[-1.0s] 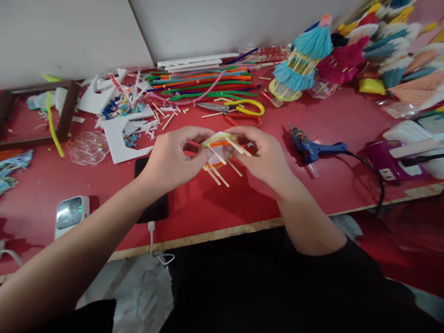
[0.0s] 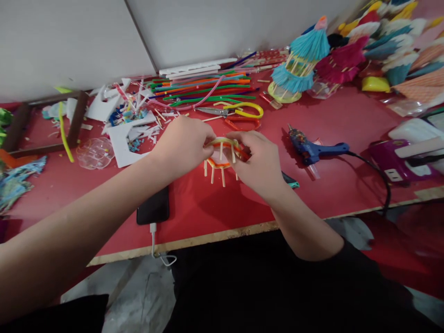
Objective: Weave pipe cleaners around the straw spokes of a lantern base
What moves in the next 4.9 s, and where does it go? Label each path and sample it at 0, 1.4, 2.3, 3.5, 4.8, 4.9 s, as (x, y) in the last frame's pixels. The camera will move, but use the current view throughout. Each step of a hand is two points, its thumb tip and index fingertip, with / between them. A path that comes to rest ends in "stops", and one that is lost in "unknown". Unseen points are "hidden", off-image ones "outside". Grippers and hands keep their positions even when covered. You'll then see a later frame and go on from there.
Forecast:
lantern base with straw spokes: (222, 154) (222, 153) (219, 162) (216, 161) (219, 136) (218, 132)
orange pipe cleaner: (221, 165) (222, 165) (222, 174) (218, 173) (211, 156) (207, 156)
left hand: (212, 146)/(210, 152) (211, 143)/(207, 153) (213, 156)/(212, 151) (204, 153)/(207, 154) (202, 141)/(209, 133) (202, 139)/(209, 130)
right hand: (224, 148)/(224, 141) (227, 147)/(226, 138) (229, 158)/(221, 145) (233, 153)/(225, 149) (215, 175)/(214, 178) (213, 178)/(208, 175)

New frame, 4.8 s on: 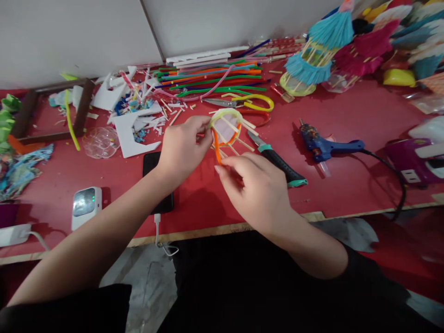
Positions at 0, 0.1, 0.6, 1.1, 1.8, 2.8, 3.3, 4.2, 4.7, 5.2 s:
lantern base with straw spokes: (226, 128) (226, 124) (223, 118) (221, 135) (224, 144) stops
orange pipe cleaner: (218, 148) (214, 148) (215, 151) (214, 171) (218, 176) (221, 183) (221, 182) (222, 180) (222, 179) (225, 179)
blue hot glue gun: (321, 147) (321, 147) (321, 147) (319, 147) (261, 170) (251, 166) (251, 164) (256, 161) (255, 164) (255, 165)
left hand: (208, 133)/(216, 124) (209, 129)/(216, 122) (201, 130)/(206, 123) (202, 144)/(205, 134) (211, 152)/(211, 145) (215, 155)/(216, 148) (217, 154)/(216, 148) (220, 154)/(215, 150) (222, 155)/(215, 150) (217, 158)/(212, 152)
right hand: (221, 167)/(220, 171) (219, 171)/(214, 168) (225, 173)/(222, 169) (318, 147)/(321, 138) (265, 168)/(261, 168) (256, 165)/(260, 174) (259, 164)/(265, 172) (265, 162)/(266, 173) stops

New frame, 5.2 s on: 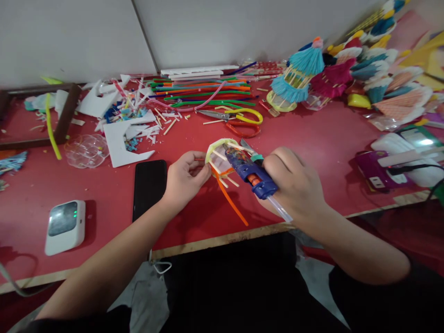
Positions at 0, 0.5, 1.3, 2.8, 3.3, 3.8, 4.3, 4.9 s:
orange pipe cleaner: (223, 189) (223, 187) (224, 186) (213, 166) (216, 168) (219, 170) (218, 160) (216, 175)
blue hot glue gun: (252, 175) (252, 172) (253, 169) (294, 157) stops
left hand: (214, 168)/(208, 162) (213, 168)/(206, 163) (213, 168)/(205, 164) (208, 163)/(204, 160) (206, 164)/(204, 160) (205, 163)/(205, 156) (210, 163)/(206, 147) (209, 168)/(210, 156)
right hand: (259, 170)/(261, 180) (262, 170)/(260, 179) (262, 171)/(262, 177) (220, 175)/(219, 173) (228, 178)/(224, 180) (231, 176)/(225, 180) (231, 160)/(228, 163) (219, 161)/(223, 166)

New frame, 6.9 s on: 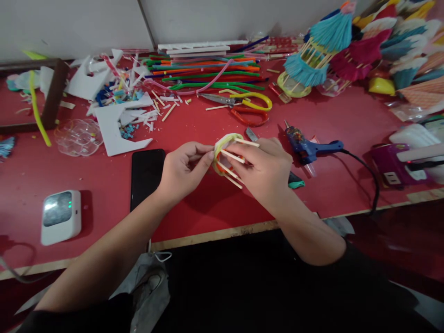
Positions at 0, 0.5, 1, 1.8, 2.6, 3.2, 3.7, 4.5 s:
lantern base with straw spokes: (228, 154) (229, 154) (225, 155) (219, 147) (223, 150) (226, 149) (222, 160) (214, 145)
orange pipe cleaner: (220, 164) (220, 164) (216, 162) (213, 162) (217, 151) (223, 164) (219, 157) (232, 151)
left hand: (219, 156)/(215, 155) (224, 157)/(215, 157) (218, 156)/(210, 151) (204, 154)/(202, 150) (211, 158)/(214, 142) (218, 163)/(218, 145) (213, 159)/(210, 155) (198, 152)/(196, 141)
right hand: (227, 151)/(223, 153) (225, 152)/(224, 156) (226, 152)/(218, 151) (220, 154)/(211, 149) (228, 148)/(218, 147) (230, 149)/(219, 150) (225, 152)/(206, 138) (222, 159)/(201, 146)

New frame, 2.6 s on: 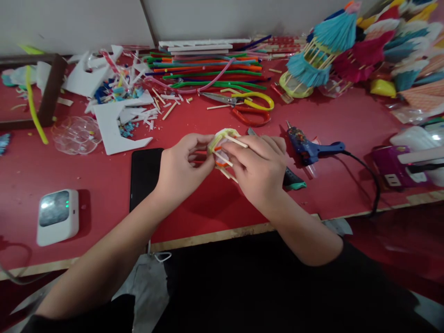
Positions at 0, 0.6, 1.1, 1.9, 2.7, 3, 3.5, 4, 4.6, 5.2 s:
lantern base with straw spokes: (225, 150) (228, 149) (223, 160) (216, 144) (221, 140) (228, 147) (228, 147) (230, 151) (225, 152) (232, 148)
orange pipe cleaner: (219, 151) (225, 164) (221, 157) (234, 151) (231, 138) (241, 140) (232, 136) (234, 138) (224, 140) (233, 137)
left hand: (213, 158)/(216, 142) (219, 163)/(220, 145) (215, 159)/(211, 155) (199, 152)/(197, 140) (210, 145)/(210, 139) (220, 155)/(216, 144) (220, 159)/(221, 139) (222, 162)/(228, 137) (211, 163)/(210, 134) (219, 159)/(221, 131)
right hand: (230, 147)/(220, 147) (232, 149)/(221, 150) (228, 152)/(208, 137) (224, 160)/(204, 145) (237, 141)/(230, 143) (239, 141)/(246, 149) (234, 140)/(240, 138) (233, 146)/(241, 139) (226, 154)/(223, 143) (231, 145)/(248, 128)

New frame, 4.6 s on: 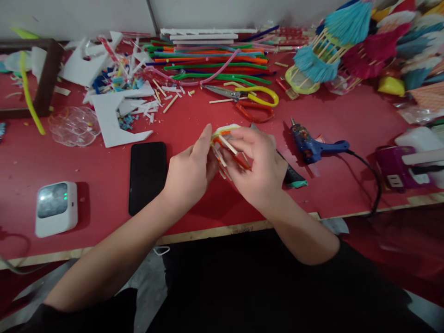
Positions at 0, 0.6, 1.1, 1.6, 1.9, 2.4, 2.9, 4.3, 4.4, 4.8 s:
lantern base with straw spokes: (226, 147) (234, 144) (232, 145) (234, 145) (229, 150) (231, 151) (229, 150) (227, 164) (225, 164) (231, 176)
orange pipe cleaner: (225, 135) (235, 132) (236, 131) (237, 132) (230, 138) (230, 140) (228, 139) (228, 155) (226, 157) (230, 185)
left hand: (211, 159)/(211, 128) (220, 155)/(223, 125) (222, 154)/(224, 129) (226, 152)/(226, 137) (223, 156)/(221, 147) (219, 156)/(223, 150) (218, 156)/(219, 149) (219, 163)/(225, 153) (217, 163)/(223, 154) (221, 174)/(230, 174)
right hand: (228, 150)/(225, 138) (234, 141)/(252, 123) (231, 145)/(247, 129) (238, 146)/(242, 135) (227, 149)/(226, 148) (228, 149)/(232, 146) (230, 149)/(226, 147) (239, 154)/(242, 164) (238, 154)/(240, 165) (243, 166)/(251, 171)

